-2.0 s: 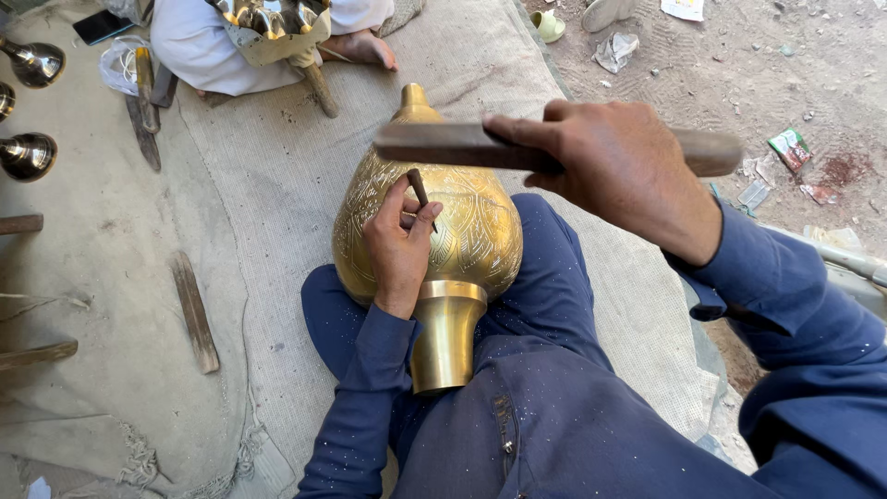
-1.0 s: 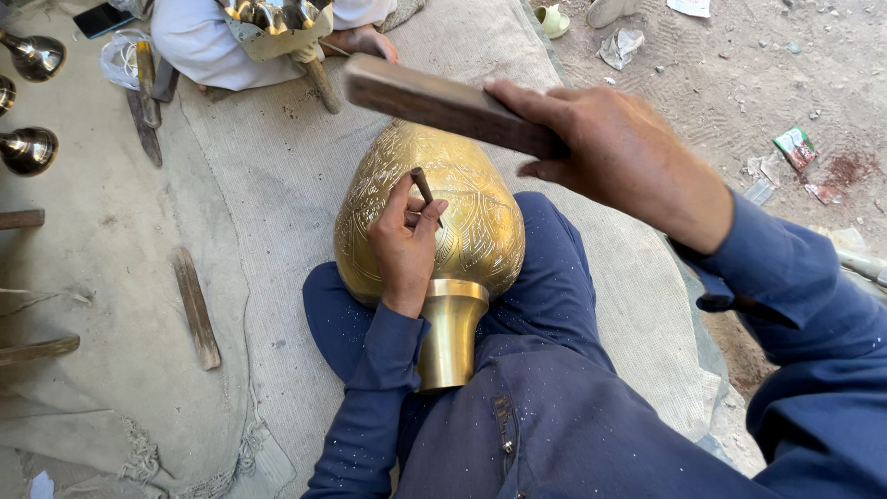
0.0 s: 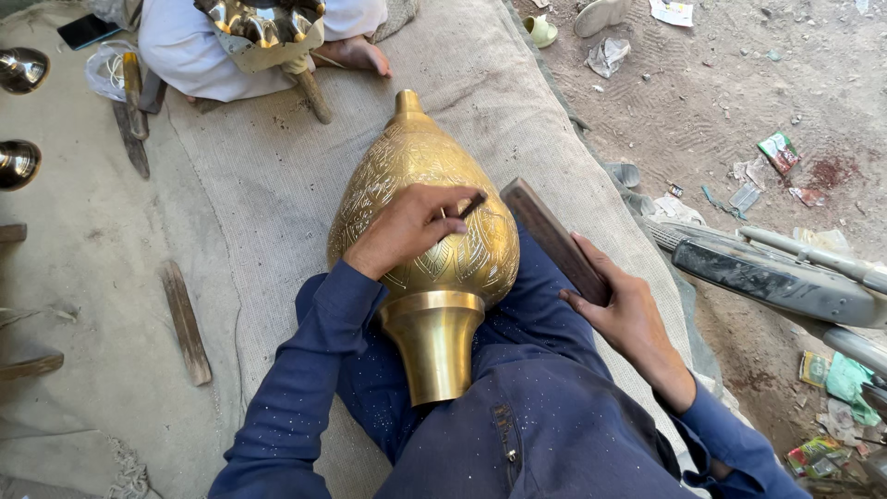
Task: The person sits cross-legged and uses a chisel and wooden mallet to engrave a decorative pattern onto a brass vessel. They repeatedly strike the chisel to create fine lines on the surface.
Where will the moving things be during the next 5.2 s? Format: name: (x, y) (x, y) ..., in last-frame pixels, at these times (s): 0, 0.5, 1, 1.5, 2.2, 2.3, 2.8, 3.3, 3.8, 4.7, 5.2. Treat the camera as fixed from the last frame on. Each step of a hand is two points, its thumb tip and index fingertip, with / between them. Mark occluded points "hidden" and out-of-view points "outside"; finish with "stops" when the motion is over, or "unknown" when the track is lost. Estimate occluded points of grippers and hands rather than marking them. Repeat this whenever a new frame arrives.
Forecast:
small metal chisel: (463, 213) (436, 202) (449, 208) (457, 217) (451, 210) (453, 208) (435, 205) (410, 217) (441, 210) (415, 217) (418, 218)
flat wooden mallet stick: (578, 270) (569, 191) (573, 227) (585, 247) (579, 247) (559, 237) (570, 192) (485, 156) (569, 165) (528, 158) (571, 168)
left hand: (467, 229)/(480, 189) (449, 212)/(439, 171) (456, 221)/(458, 180) (459, 237)/(471, 197) (455, 223)/(464, 181) (456, 226)/(465, 185) (448, 216)/(440, 174) (425, 220)/(398, 197) (451, 224)/(444, 181) (431, 221)/(403, 193) (431, 220)/(406, 192)
right hand: (557, 303)/(574, 238) (558, 231)/(561, 154) (555, 264)/(557, 193) (562, 277)/(592, 215) (552, 270)/(588, 210) (551, 274)/(559, 208) (556, 220)/(539, 161) (493, 188)/(452, 110) (552, 198)/(567, 119) (503, 177)/(463, 129) (538, 193)/(496, 139)

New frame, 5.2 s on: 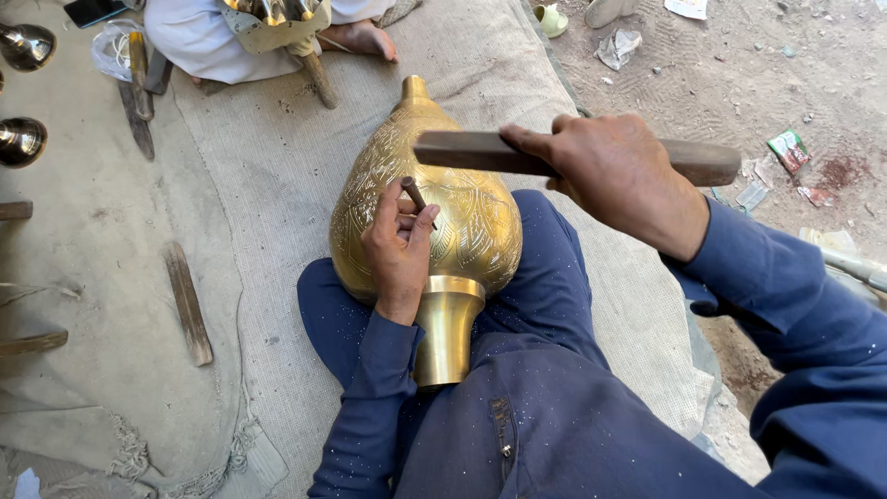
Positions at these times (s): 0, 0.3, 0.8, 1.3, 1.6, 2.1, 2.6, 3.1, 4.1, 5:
small metal chisel: (421, 204) (423, 200) (442, 203) (460, 207) (465, 212) (448, 178) (463, 183) (456, 178) (437, 173) (406, 184)
flat wooden mallet stick: (577, 155) (575, 160) (599, 195) (604, 237) (597, 246) (552, 282) (582, 219) (573, 191) (569, 139) (546, 97)
left hand: (434, 207)/(410, 177) (440, 205)/(414, 179) (456, 211)/(444, 167) (468, 221)/(472, 179) (466, 225)/(477, 188) (458, 192)/(461, 150) (467, 199)/(485, 160) (465, 193)/(471, 151) (451, 186)/(439, 147) (423, 182)/(389, 159)
right hand: (543, 180)/(502, 124) (549, 192)/(506, 138) (579, 234)/(555, 166) (575, 274)/(602, 194) (568, 278)/(610, 209) (529, 306)/(549, 242) (546, 246)/(589, 191) (544, 221)/(565, 151) (553, 175)/(543, 97) (514, 125)/(455, 85)

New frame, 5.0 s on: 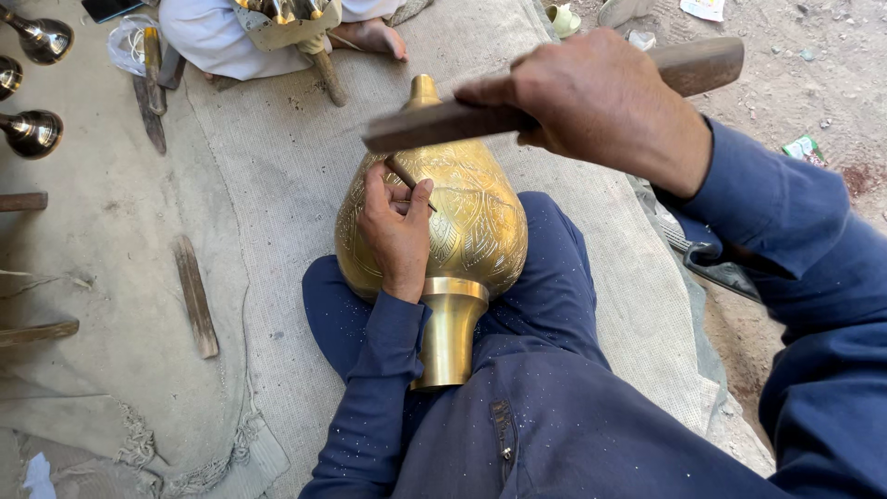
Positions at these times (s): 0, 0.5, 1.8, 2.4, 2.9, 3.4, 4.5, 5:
small metal chisel: (412, 184) (424, 177) (456, 180) (445, 175) (419, 183) (418, 184) (466, 184) (465, 173)
flat wooden mallet stick: (554, 100) (554, 98) (579, 189) (579, 170) (585, 117) (575, 102) (593, 213) (578, 239)
left hand: (428, 182)/(395, 158) (442, 178)/(417, 140) (463, 194)/(478, 150) (457, 186)/(450, 144) (437, 186)/(413, 154) (436, 180)/(405, 156) (478, 197)/(488, 152) (476, 189)/(491, 146)
right hand: (520, 128)/(462, 86) (529, 136)/(485, 68) (541, 214)/(560, 142) (566, 200)/(550, 142) (550, 149)/(502, 91) (533, 133)/(478, 90) (584, 252)/(587, 184) (543, 245)/(580, 189)

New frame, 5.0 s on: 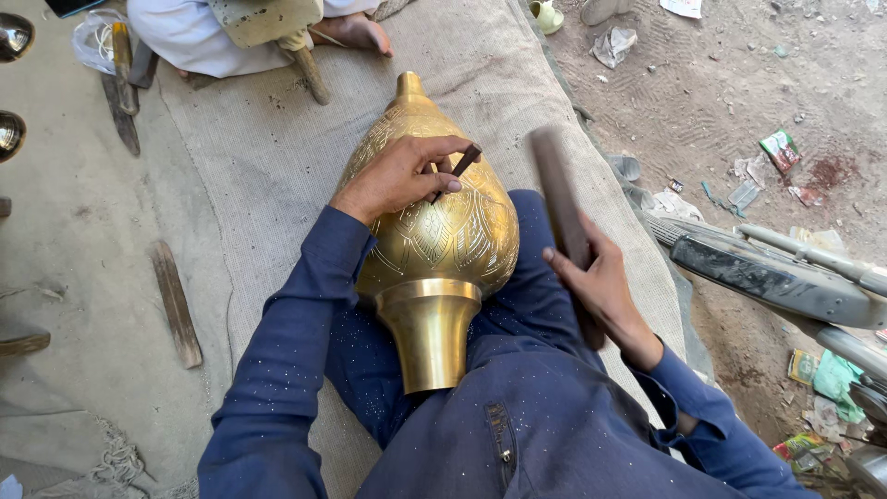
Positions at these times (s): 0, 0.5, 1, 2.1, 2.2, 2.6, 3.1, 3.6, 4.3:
small metal chisel: (455, 172) (450, 168) (428, 167) (420, 170) (425, 171) (439, 169) (452, 175) (312, 281) hidden
flat wooden mallet stick: (570, 237) (584, 175) (580, 131) (532, 67) (587, 100) (570, 146) (583, 175) (604, 291) (594, 292)
left hand: (466, 188)/(480, 144) (463, 182)/(470, 136) (444, 173)/(433, 132) (436, 172)/(408, 134) (441, 174)/(423, 137) (451, 179)/(443, 139) (460, 190)/(466, 145) (310, 266)/(316, 262) (412, 327)/(429, 324)
right hand: (535, 243)/(571, 187) (551, 190)/(570, 132) (555, 158)/(516, 104) (515, 105)/(483, 24) (550, 138)/(498, 80) (557, 189)/(529, 116) (563, 215)/(568, 142) (578, 273)/(604, 258) (506, 162)/(501, 182)

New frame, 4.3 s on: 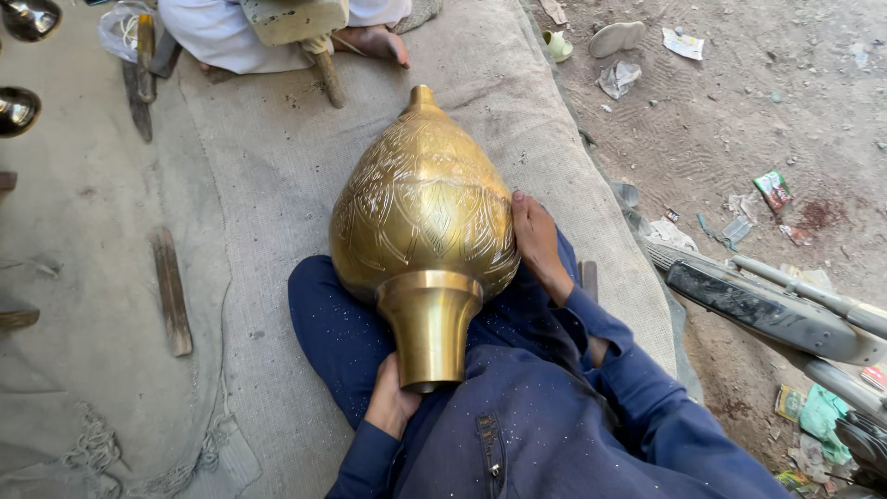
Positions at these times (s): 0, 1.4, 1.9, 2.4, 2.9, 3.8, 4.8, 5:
small metal chisel: hidden (352, 233) (412, 193) (423, 192) (422, 186) (422, 192) stops
flat wooden mallet stick: (589, 308) (604, 333) (609, 239) (564, 150) (534, 131) (539, 139) (506, 132) (523, 140)
left hand: (406, 331)/(424, 330) (362, 232)/(346, 210) (425, 198)/(412, 164) (436, 196)/(421, 154) (437, 194)/(421, 154) (436, 198)/(417, 160) stops
right hand: (511, 174)/(505, 194) (589, 323)/(614, 323) (590, 260)/(610, 237) (544, 176)/(515, 114) (526, 165)/(490, 99) (517, 170)/(479, 104) (504, 178)/(470, 106) (508, 183)/(472, 111)

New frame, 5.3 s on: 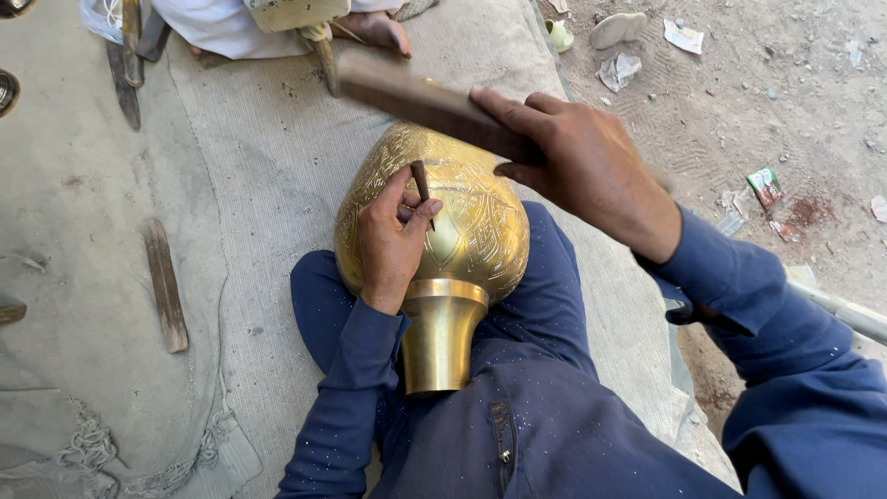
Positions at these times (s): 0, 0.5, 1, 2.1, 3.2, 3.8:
small metal chisel: (425, 195) (425, 199) (427, 203) (427, 220) (399, 201) (457, 192)
flat wooden mallet stick: (504, 134) (495, 135) (495, 149) (521, 186) (566, 243) (593, 191)
left hand: (440, 204)/(418, 164) (441, 209)/(416, 171) (445, 212)/(421, 177) (442, 223)/(420, 195) (415, 206)/(396, 176) (468, 207)/(464, 161)
right hand: (507, 181)/(473, 105) (505, 191)/(471, 115) (503, 195)/(470, 109) (511, 225)/(471, 153) (542, 275)/(556, 204) (564, 232)/(583, 166)

